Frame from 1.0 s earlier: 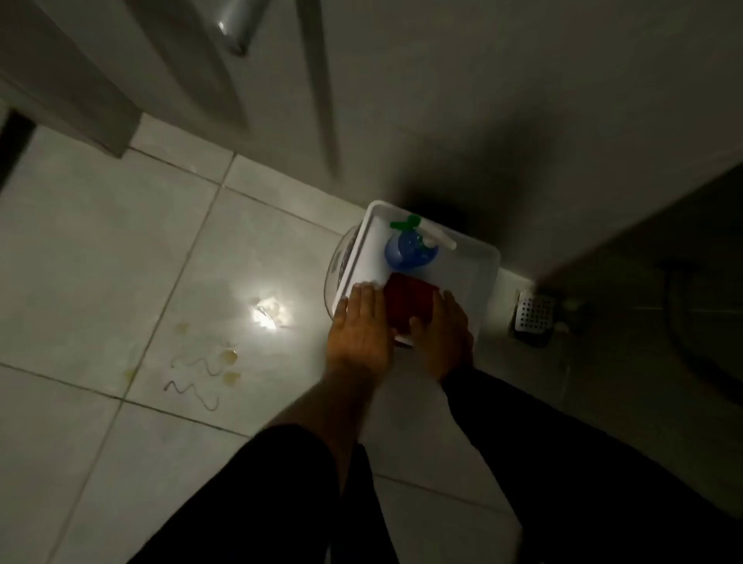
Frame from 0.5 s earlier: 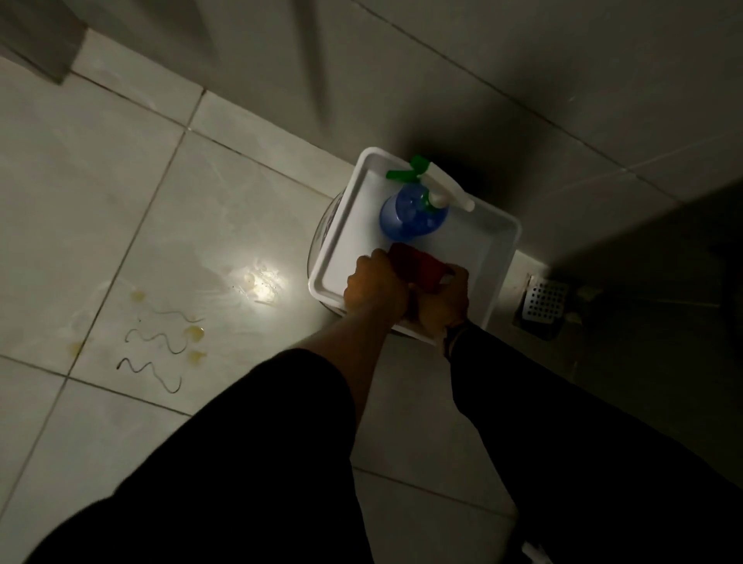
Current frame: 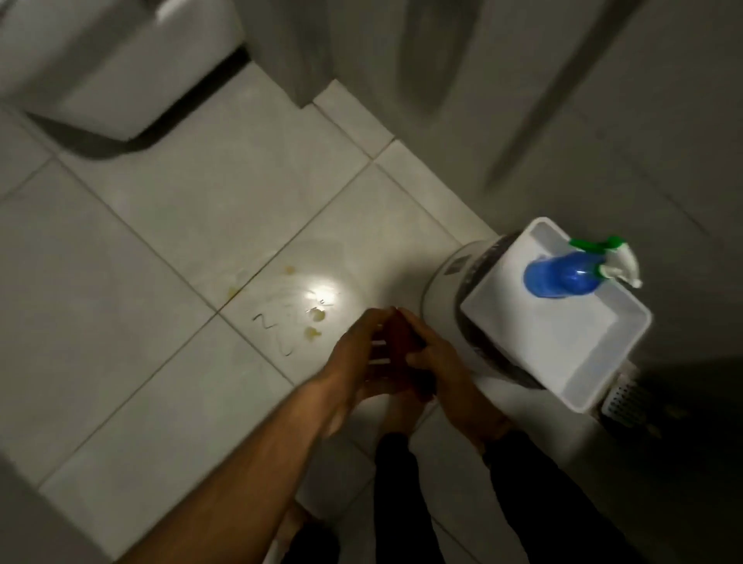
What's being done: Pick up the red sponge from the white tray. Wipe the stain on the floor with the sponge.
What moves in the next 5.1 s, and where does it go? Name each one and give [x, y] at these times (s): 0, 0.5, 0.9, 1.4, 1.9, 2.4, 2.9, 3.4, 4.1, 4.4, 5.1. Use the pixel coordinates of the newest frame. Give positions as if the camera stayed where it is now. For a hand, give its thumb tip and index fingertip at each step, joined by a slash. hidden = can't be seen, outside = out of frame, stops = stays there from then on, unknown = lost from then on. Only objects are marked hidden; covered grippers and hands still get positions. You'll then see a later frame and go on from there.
red sponge: [406, 352] [277, 310] [240, 285] [254, 348] [330, 348] [319, 272] [279, 278] [286, 323] [244, 279] [239, 272] [304, 312]
left hand: [396, 314]/[403, 332] [227, 362]/[223, 366] [234, 367]/[209, 353] [232, 369]/[208, 354] [233, 370]/[208, 355] [234, 369]/[208, 354] [234, 370]/[208, 354] [231, 370]/[207, 356] stops
right hand: [401, 358]/[397, 316] [271, 313]/[269, 288] [237, 308]/[224, 277] [250, 365]/[238, 341] [320, 348]/[323, 323] [302, 283]/[318, 254] [281, 306]/[272, 275] [279, 341]/[268, 315] [237, 306]/[231, 272] [227, 295]/[234, 260] [301, 320]/[293, 301]

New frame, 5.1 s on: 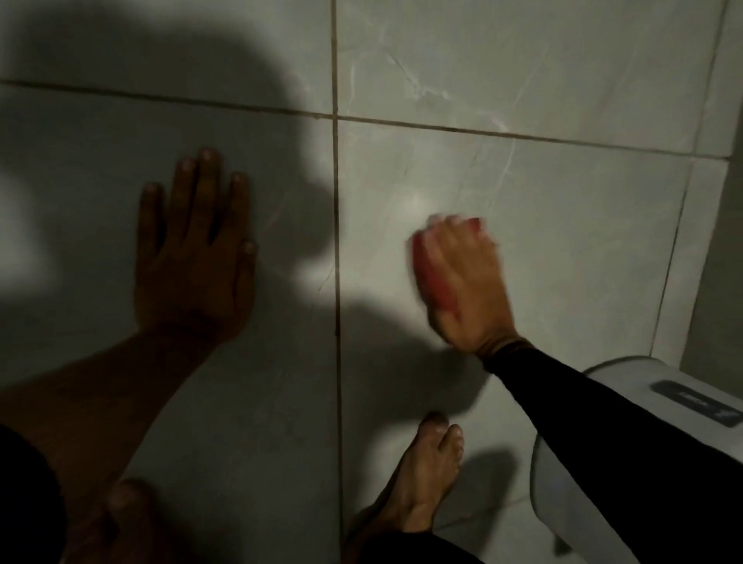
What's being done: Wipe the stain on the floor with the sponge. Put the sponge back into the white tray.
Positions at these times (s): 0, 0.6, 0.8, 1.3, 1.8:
red sponge: [450, 264] [471, 315] [519, 169] [489, 369] outside
left hand: [244, 240]/[226, 172] [243, 241]/[224, 173] [244, 242]/[227, 172] [303, 291]/[274, 234] outside
right hand: [436, 273]/[444, 229] [449, 309]/[459, 279] [462, 172]/[510, 137] [488, 360]/[494, 344] outside

